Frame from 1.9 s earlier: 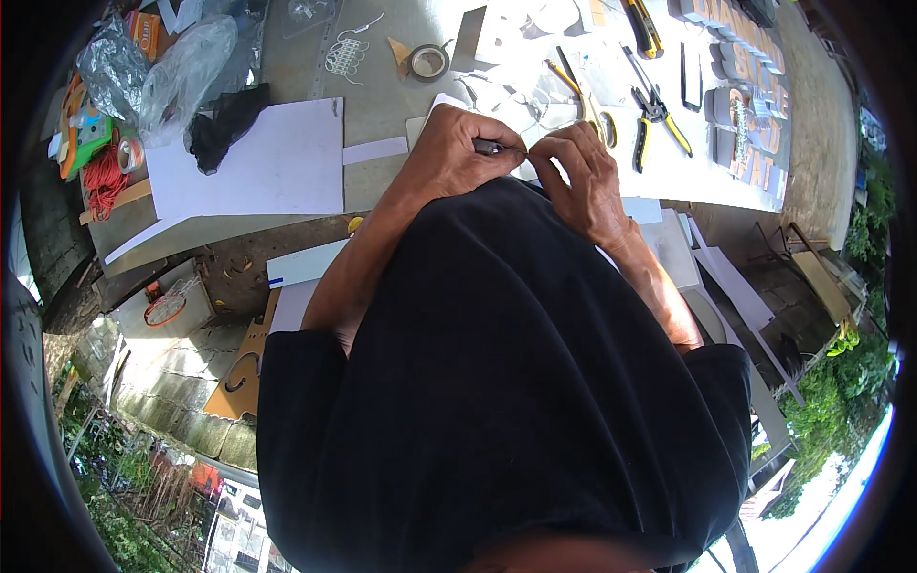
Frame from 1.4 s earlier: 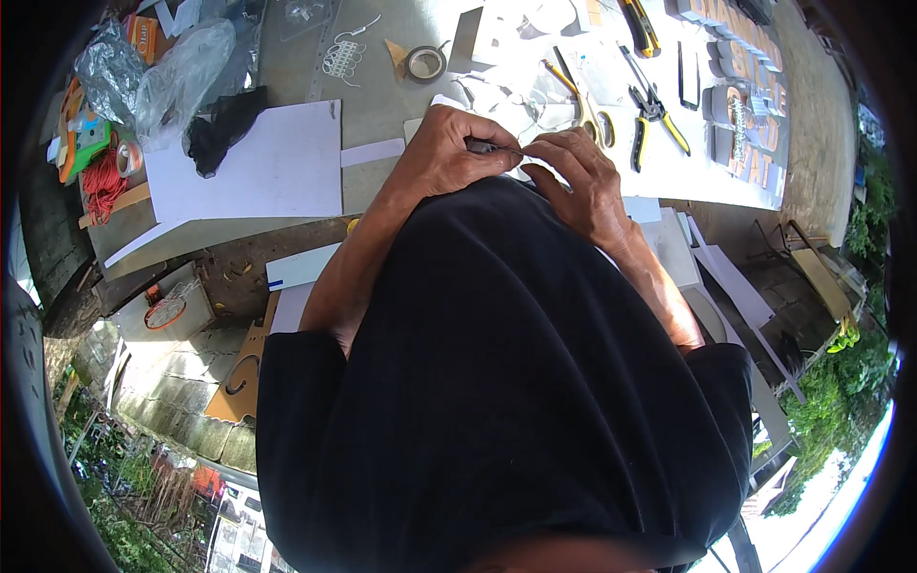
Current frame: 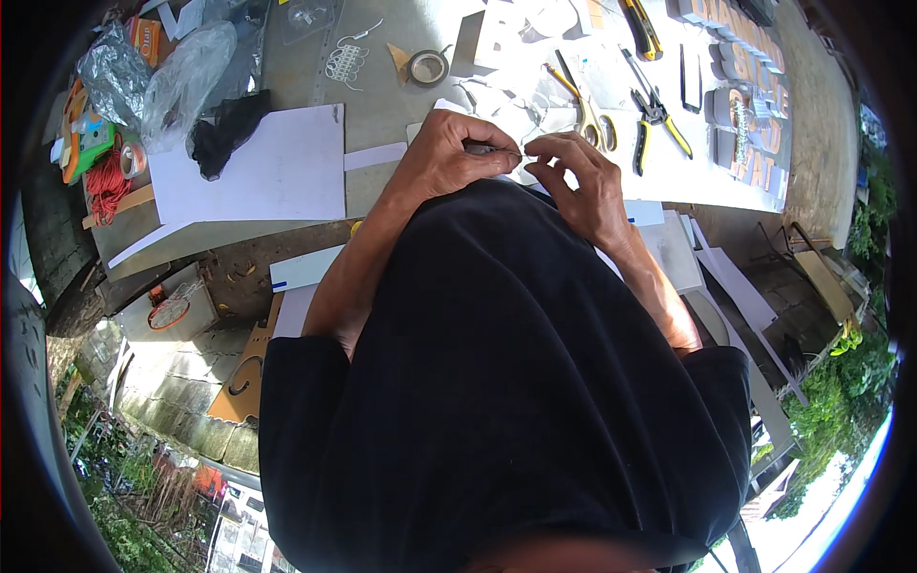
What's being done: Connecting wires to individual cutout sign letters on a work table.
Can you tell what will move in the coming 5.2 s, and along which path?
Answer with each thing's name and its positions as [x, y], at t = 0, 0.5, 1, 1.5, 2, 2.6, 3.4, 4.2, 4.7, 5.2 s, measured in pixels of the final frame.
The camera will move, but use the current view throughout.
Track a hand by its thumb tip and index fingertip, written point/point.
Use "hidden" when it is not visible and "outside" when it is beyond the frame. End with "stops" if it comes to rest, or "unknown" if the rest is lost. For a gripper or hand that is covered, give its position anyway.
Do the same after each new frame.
bunch of thin white wires: [523, 155] [524, 157] [520, 142] [518, 145] [521, 142] [500, 129] [473, 104] [493, 121] [498, 119] [501, 126]
left hand: [510, 162]/[514, 155] [515, 165]/[517, 158] [503, 135]/[518, 126] [494, 150]/[509, 132] [498, 150]/[511, 124] [481, 131]/[495, 111] [439, 111]/[460, 99] [485, 128]/[485, 126] [485, 115]/[491, 105] [491, 118]/[488, 111]
right hand: [536, 171]/[534, 150] [533, 161]/[537, 154] [549, 134]/[544, 139] [544, 135]/[537, 137] [550, 127]/[541, 138] [539, 137]/[529, 122] [504, 126]/[496, 107] [509, 108]/[501, 120] [516, 108]/[507, 118] [535, 116]/[514, 110]

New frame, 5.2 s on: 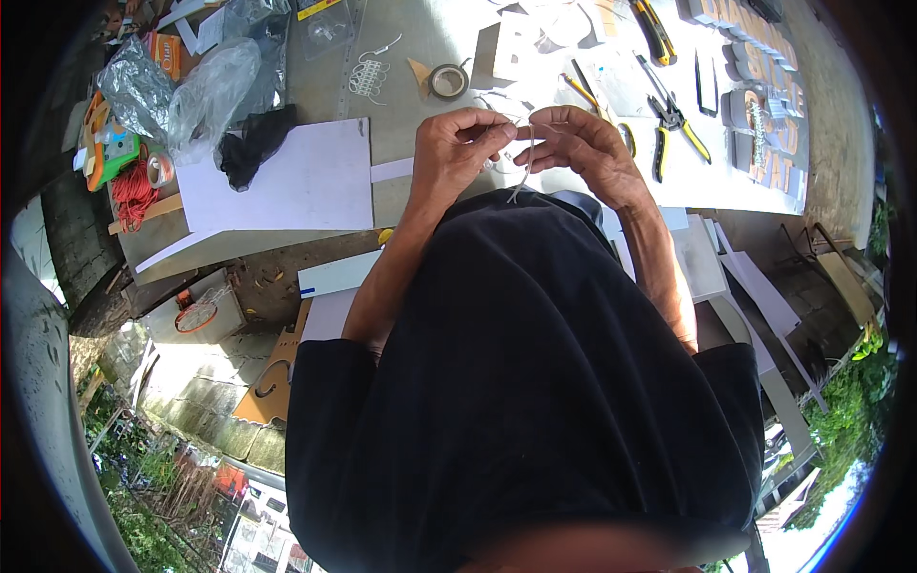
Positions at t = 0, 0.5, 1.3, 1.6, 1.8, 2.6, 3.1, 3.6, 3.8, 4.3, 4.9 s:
bunch of thin white wires: [521, 139] [524, 133] [532, 117] [545, 125] [550, 129] [561, 136] [565, 133] [563, 139] [563, 141] [567, 142] [551, 139]
left hand: [512, 132]/[508, 124] [514, 133]/[510, 127] [519, 117]/[518, 106] [539, 113]/[536, 103] [545, 125]/[544, 114] [558, 138]/[554, 126] [561, 137]/[558, 126] [558, 140]/[557, 132] [559, 141]/[557, 132] [563, 148]/[559, 138] [544, 138]/[543, 132]
right hand: [553, 129]/[533, 123] [547, 142]/[553, 117] [567, 124]/[572, 118] [563, 134]/[558, 122] [574, 131]/[566, 121] [575, 137]/[575, 126] [576, 139]/[578, 129] [576, 143]/[576, 135] [577, 140]/[576, 132] [578, 144]/[583, 142] [570, 143]/[573, 128]

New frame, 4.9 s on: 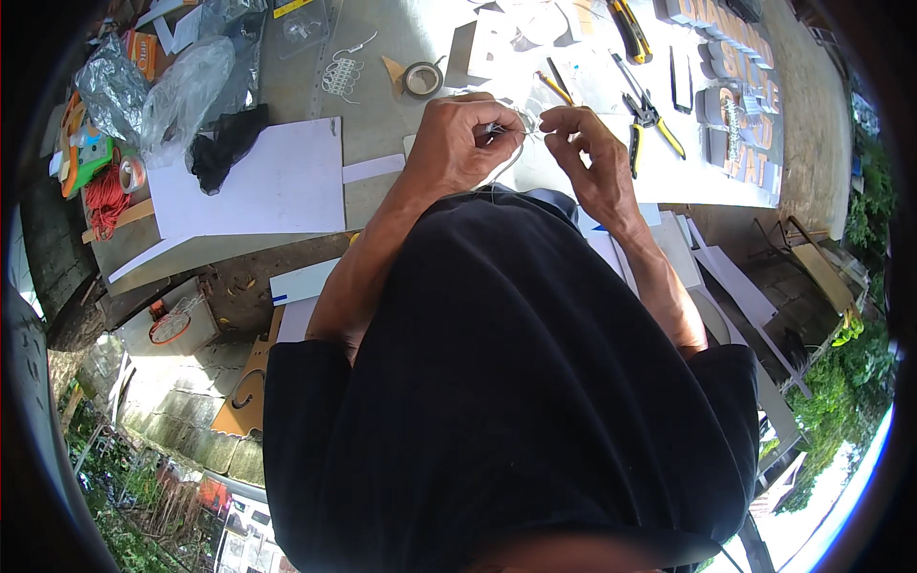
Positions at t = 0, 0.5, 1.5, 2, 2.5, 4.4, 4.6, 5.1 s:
bunch of thin white wires: [527, 135] [531, 145] [533, 147] [529, 147] [532, 148] [524, 155] [525, 153] [514, 146]
left hand: [520, 134]/[519, 127] [526, 149]/[528, 139] [529, 151]/[529, 142] [523, 151]/[525, 141] [526, 150]/[527, 143] [515, 156]/[517, 146] [522, 157]/[528, 138] [493, 150]/[500, 114]
right hand: [547, 138]/[549, 123] [547, 157]/[545, 144] [541, 161]/[541, 145] [540, 161]/[545, 137] [541, 152]/[538, 158] [534, 157]/[536, 147] stops

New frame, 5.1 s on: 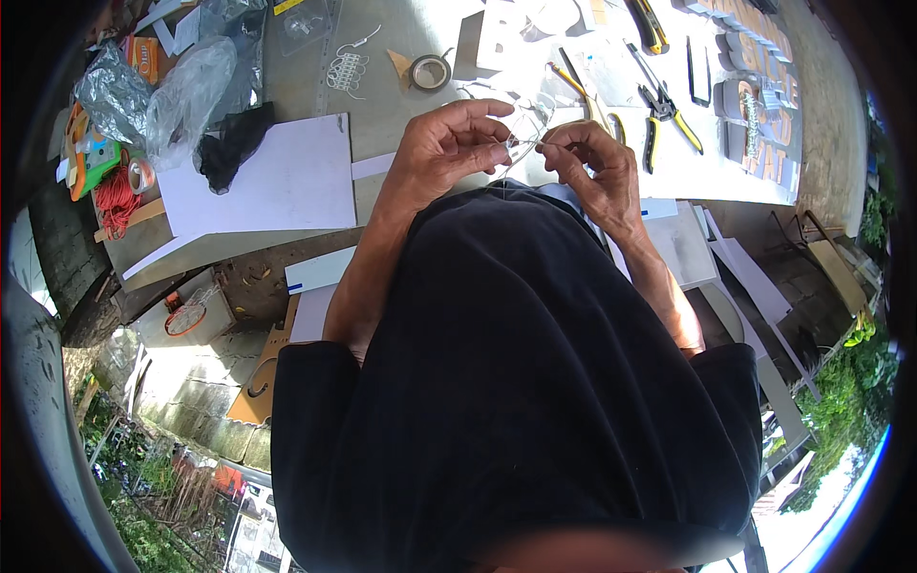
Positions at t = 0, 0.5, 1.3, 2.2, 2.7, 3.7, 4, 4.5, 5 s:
bunch of thin white wires: [524, 145] [518, 120] [509, 98] [508, 90] [498, 100] [511, 85] [499, 97] stops
roll of black electrical tape: [430, 72] [430, 72] [430, 72] [430, 72] [430, 72] [430, 72] [430, 72] [427, 74] [468, 122]
left hand: [502, 150]/[509, 112] [500, 150]/[510, 113] [493, 139]/[503, 120] [481, 133]/[486, 112] [483, 116]/[485, 103] [496, 104]/[498, 95] [468, 89]/[458, 68] [444, 79]/[430, 53] [480, 131]/[483, 101]
right hand: [547, 153]/[548, 148] [533, 135]/[526, 132] [531, 132]/[523, 135] [522, 129]/[511, 135] [514, 122]/[508, 127] [548, 109]/[542, 99] [558, 87]/[552, 80] [540, 78]/[530, 73] [496, 100]/[497, 91]

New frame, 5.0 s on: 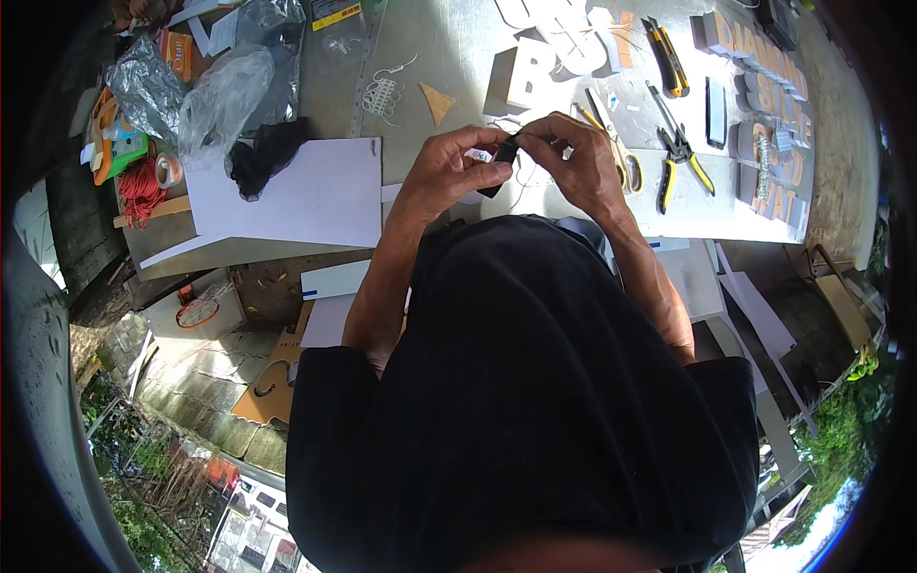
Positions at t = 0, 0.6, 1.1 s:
roll of black electrical tape: [497, 165] [503, 227] [507, 233]
left hand: [507, 171]/[511, 141] [518, 241]/[510, 209] [527, 241]/[528, 194]
right hand: [524, 142]/[524, 133] [536, 213]/[540, 209] [542, 178]/[541, 198]

